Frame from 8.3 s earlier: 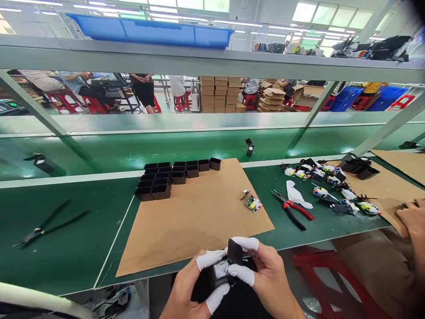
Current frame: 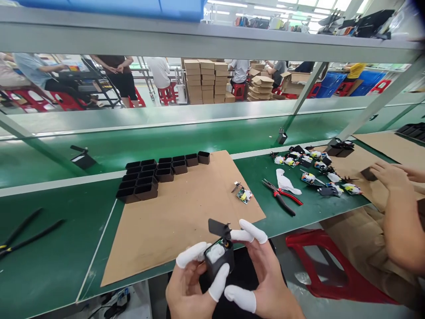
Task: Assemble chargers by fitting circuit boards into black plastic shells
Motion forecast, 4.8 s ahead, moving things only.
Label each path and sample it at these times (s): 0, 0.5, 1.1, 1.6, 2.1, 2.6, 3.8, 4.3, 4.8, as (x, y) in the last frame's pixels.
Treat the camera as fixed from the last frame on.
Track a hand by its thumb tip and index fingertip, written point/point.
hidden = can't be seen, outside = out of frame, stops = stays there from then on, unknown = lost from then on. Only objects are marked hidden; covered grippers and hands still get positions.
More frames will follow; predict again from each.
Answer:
black charger shell with circuit board: (218, 255) (219, 255) (216, 252) (197, 219) (201, 218) (200, 214) (202, 221) (203, 227) (219, 221)
left hand: (223, 264)/(199, 250) (218, 274)/(204, 243) (212, 256)/(204, 238) (200, 227)/(193, 215) (200, 234)/(192, 223) (188, 237)/(184, 224) (185, 235)/(185, 226) stops
right hand: (228, 289)/(243, 226) (233, 277)/(237, 223) (229, 251)/(228, 224) (200, 224)/(211, 206) (205, 214)/(210, 214) (210, 223)/(198, 214) (210, 231)/(203, 225) (208, 228)/(212, 220) (225, 220)/(221, 216)

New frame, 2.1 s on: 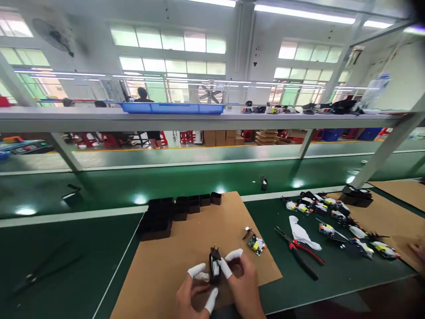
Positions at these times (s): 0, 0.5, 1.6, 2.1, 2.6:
black charger shell with circuit board: (214, 267) (214, 262) (216, 271) (217, 278) (234, 273)
left hand: (213, 288)/(205, 273) (201, 290)/(197, 273) (198, 287)/(198, 276) stops
right hand: (219, 262)/(224, 264) (224, 275)/(212, 262) (225, 285)/(217, 276) (222, 281)/(226, 271) (240, 272)/(235, 267)

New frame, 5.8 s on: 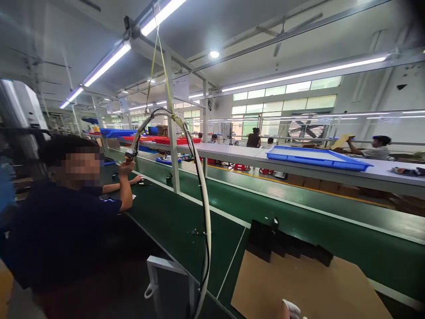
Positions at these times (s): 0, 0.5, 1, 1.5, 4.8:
black charger shell with circuit board: hidden hidden (345, 298) (341, 282) (288, 205)

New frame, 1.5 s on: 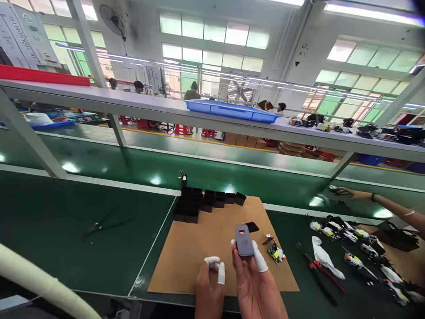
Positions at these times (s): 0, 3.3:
black charger shell with circuit board: (244, 240) (210, 171)
left hand: (223, 265)/(221, 264) (232, 253)/(227, 251)
right hand: (250, 251)/(240, 243) (306, 265)/(305, 259)

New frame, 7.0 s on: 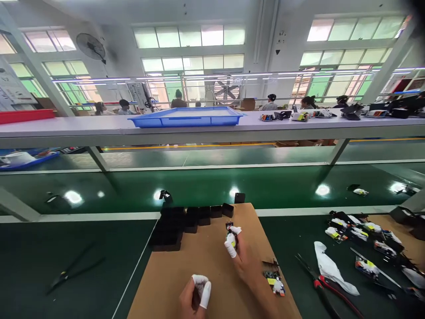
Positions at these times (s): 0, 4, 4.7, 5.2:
circuit board with black plug cap: (231, 237) (216, 257) (216, 251) (222, 271)
empty black plastic shell: (157, 244) (157, 244) (151, 255) (157, 300)
left hand: (207, 283)/(207, 288) (198, 293)/(202, 293) (159, 251)/(154, 241) (157, 299)/(150, 294)
right hand: (228, 240)/(227, 231) (211, 264)/(219, 241) (213, 257)/(217, 249) (229, 269)/(220, 259)

